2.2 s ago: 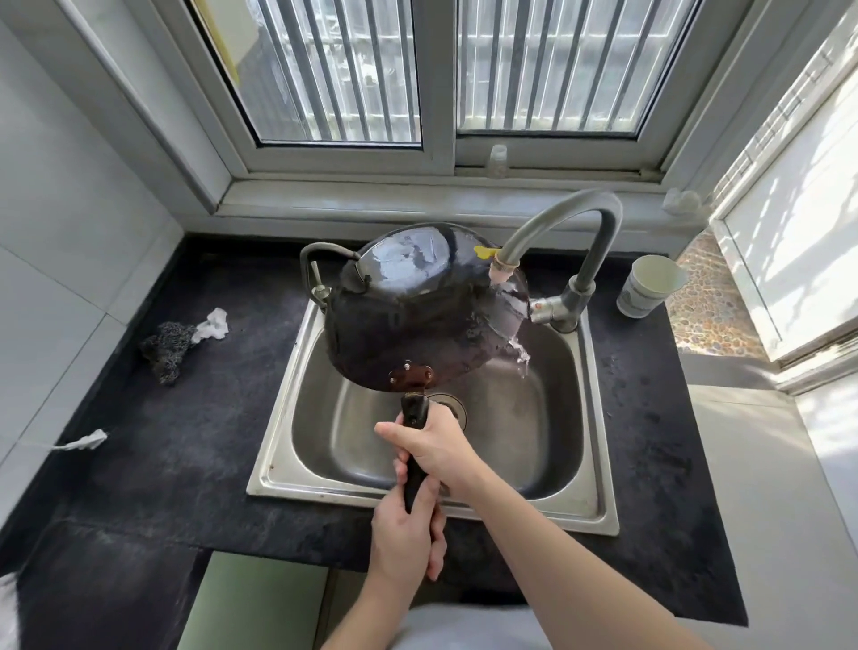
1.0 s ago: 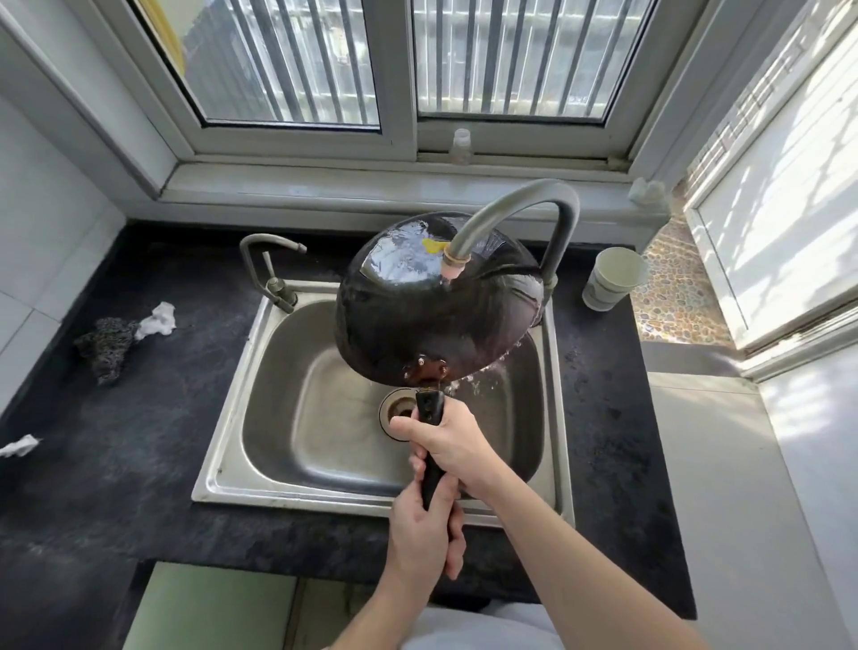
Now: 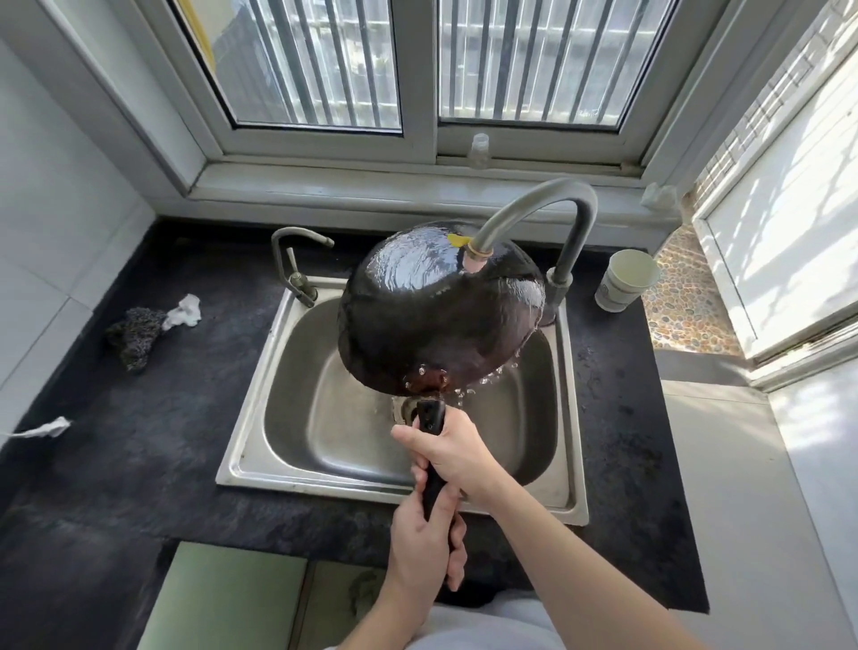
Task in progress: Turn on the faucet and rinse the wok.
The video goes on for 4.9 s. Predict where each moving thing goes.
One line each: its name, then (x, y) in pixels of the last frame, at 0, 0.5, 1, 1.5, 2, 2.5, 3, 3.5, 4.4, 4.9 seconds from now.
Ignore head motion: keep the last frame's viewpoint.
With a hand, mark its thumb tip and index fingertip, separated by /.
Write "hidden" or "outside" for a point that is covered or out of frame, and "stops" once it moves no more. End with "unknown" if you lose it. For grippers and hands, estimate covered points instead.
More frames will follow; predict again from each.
dark wok with black handle: (440, 308) (389, 350) (375, 391) (355, 403) (359, 356) (343, 368) (382, 366) (384, 379) stops
left hand: (452, 485)/(457, 516) (393, 539)/(397, 576) (363, 585)/(365, 630) (341, 564)/(346, 590) (309, 547)/(327, 587) (355, 538)/(353, 581) (376, 545)/(376, 582) (380, 556)/(375, 598) stops
right hand: (397, 430)/(420, 442) (338, 479)/(358, 495) (316, 514)/(329, 537) (322, 494)/(336, 522) (301, 488)/(318, 513) (313, 495)/(328, 505) (337, 501)/(345, 521) (413, 462)/(419, 476) (501, 283)/(505, 266) (512, 319)/(525, 293)

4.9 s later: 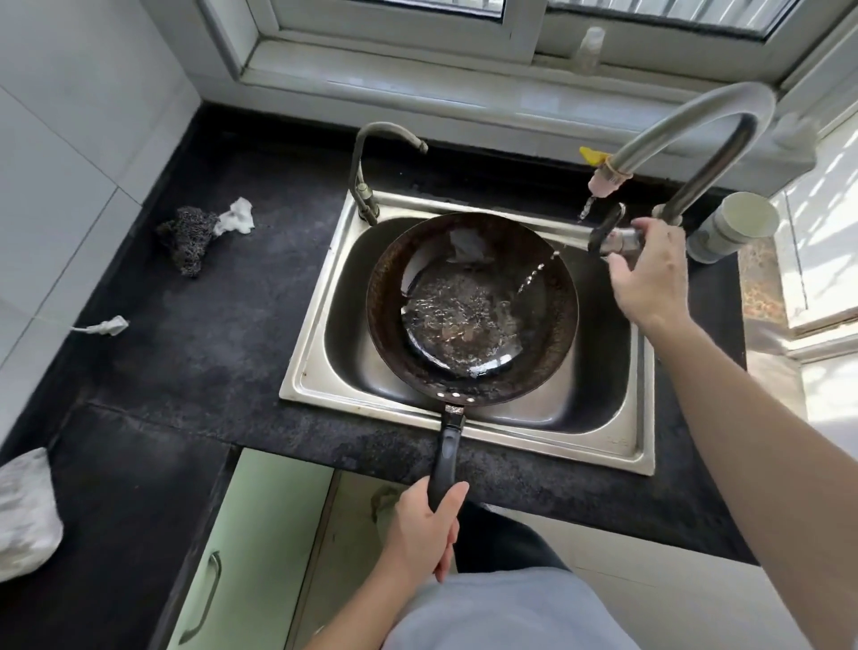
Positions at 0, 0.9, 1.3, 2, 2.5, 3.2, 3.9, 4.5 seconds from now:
dark wok with black handle: (472, 308) (466, 317) (436, 319) (413, 338) (464, 314) (462, 325) (438, 315) (439, 307)
left hand: (461, 484)/(451, 524) (457, 491)/(453, 518) (430, 506)/(424, 544) (393, 539)/(384, 574) (434, 501)/(427, 536) (437, 520)/(428, 556) (428, 511)/(425, 549) (429, 505)/(422, 540)
right hand: (615, 259)/(633, 231) (422, 448)/(425, 452) (390, 439)/(404, 445) (360, 469)/(375, 478) (400, 442)/(415, 451) (400, 457)/(416, 469) (385, 455)/(401, 461) (384, 450)/(405, 460)

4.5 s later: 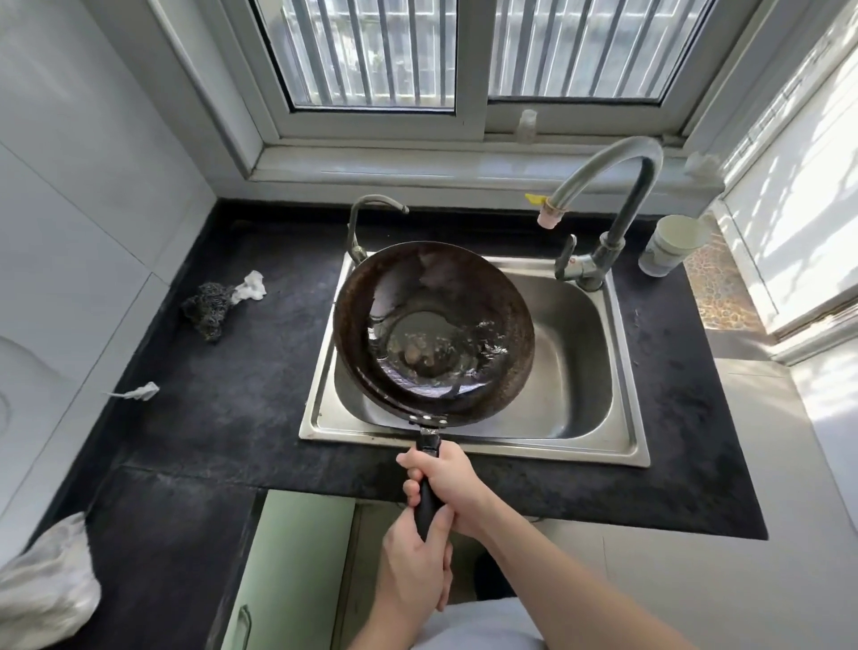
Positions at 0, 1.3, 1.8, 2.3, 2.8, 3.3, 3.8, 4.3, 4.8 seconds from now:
dark wok with black handle: (433, 332) (439, 331) (439, 326) (441, 312) (443, 323) (467, 318) (481, 333) (490, 335) (478, 331)
left hand: (446, 507)/(444, 542) (423, 513)/(432, 559) (427, 503)/(446, 560) (426, 497)/(441, 545) (432, 512)/(445, 539) (474, 503)/(479, 504) (499, 509)/(505, 518) (502, 510)/(512, 536) (494, 523)/(508, 545)
right hand: (400, 465)/(420, 468) (387, 462)/(412, 471) (390, 461)/(414, 470) (383, 447)/(408, 455) (388, 458)/(411, 480) (418, 447)/(441, 462) (444, 461)/(474, 475) (447, 463)/(475, 473) (440, 473)/(466, 489)

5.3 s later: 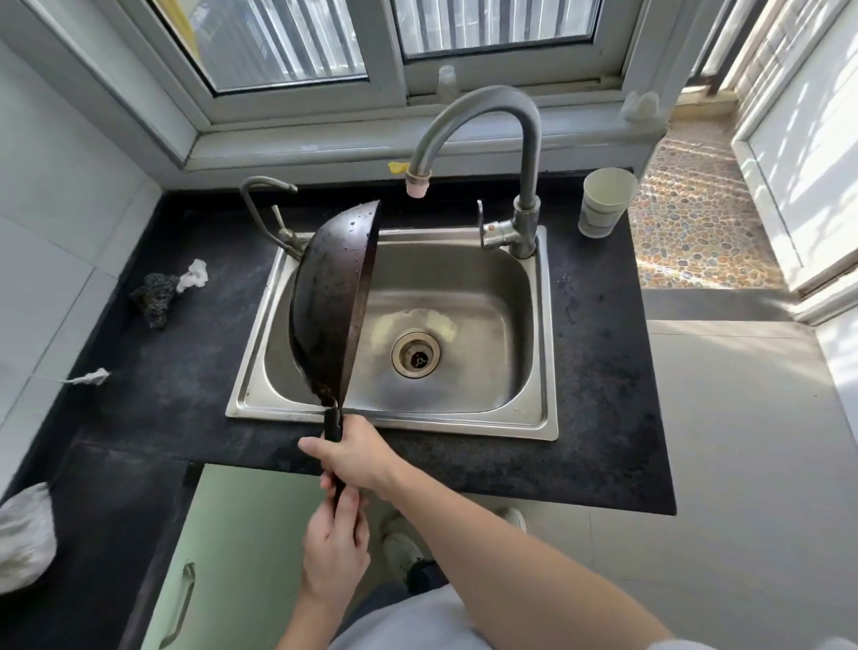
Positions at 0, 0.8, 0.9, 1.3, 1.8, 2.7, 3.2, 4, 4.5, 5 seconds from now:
dark wok with black handle: (332, 302) (353, 306) (355, 307) (354, 308) (359, 311) (312, 340) (321, 336) (307, 345) (289, 325) (240, 381)
left hand: (357, 498)/(368, 508) (355, 490)/(363, 520) (355, 491)/(364, 518) (355, 492)/(367, 506) (358, 493)/(371, 512) (305, 499)/(315, 528) (314, 521)/(318, 538) (297, 504)/(301, 557) (306, 497)/(318, 555) (330, 563)/(364, 613)
right hand: (308, 444)/(328, 457) (312, 444)/(336, 459) (309, 447)/(334, 464) (305, 447)/(335, 466) (314, 447)/(340, 465) (284, 453)/(300, 461) (290, 466)/(299, 476) (280, 469)/(294, 477) (282, 464)/(307, 460) (286, 542)/(306, 533)

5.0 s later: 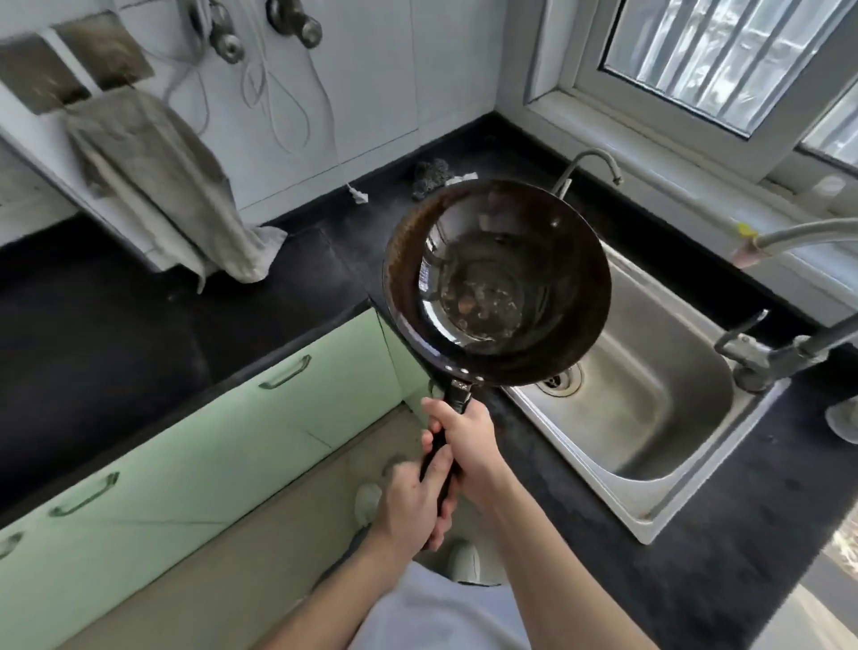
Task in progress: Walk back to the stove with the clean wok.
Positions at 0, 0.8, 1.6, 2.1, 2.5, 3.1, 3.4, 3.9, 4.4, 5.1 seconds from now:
dark wok with black handle: (496, 283) (113, 516) outside outside hidden hidden hidden hidden hidden hidden
left hand: (446, 449)/(444, 501) outside outside outside outside unknown
right hand: (424, 408)/(443, 415) outside outside outside outside unknown

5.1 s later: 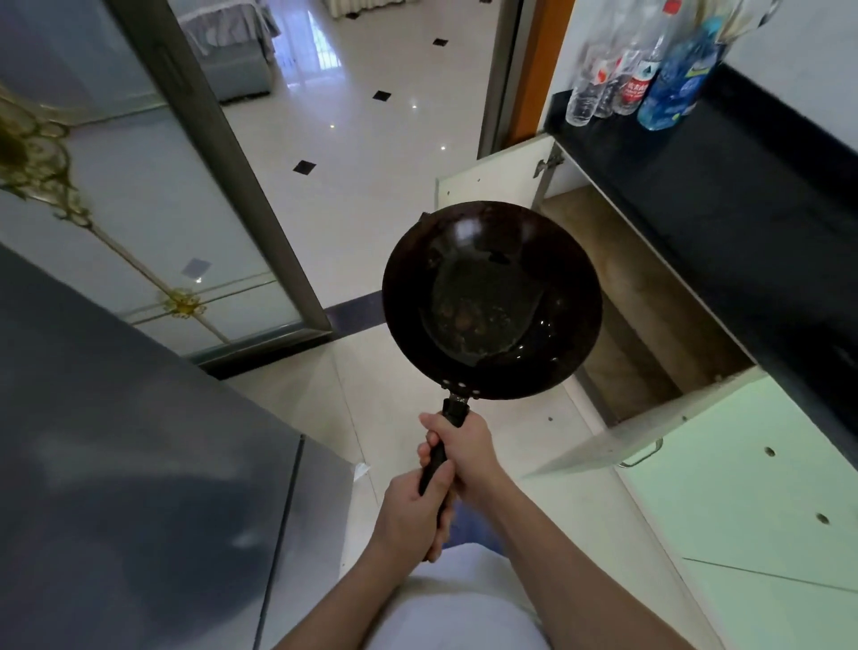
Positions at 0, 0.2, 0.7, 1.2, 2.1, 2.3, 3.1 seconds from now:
dark wok with black handle: (492, 300) (505, 264) (590, 150) (719, 134) (835, 117) (842, 118) (843, 137)
left hand: (446, 465)/(445, 508) (450, 409)/(448, 444) (522, 257)/(516, 280) (610, 210)/(596, 231) (701, 153)/(681, 160) (712, 151)/(692, 159) (725, 158)/(704, 165)
right hand: (421, 421)/(432, 430) (430, 372)/(437, 379) (504, 236)/(508, 241) (602, 197)/(604, 202) (702, 153)/(703, 155) (710, 151)/(714, 153) (718, 161)/(722, 158)

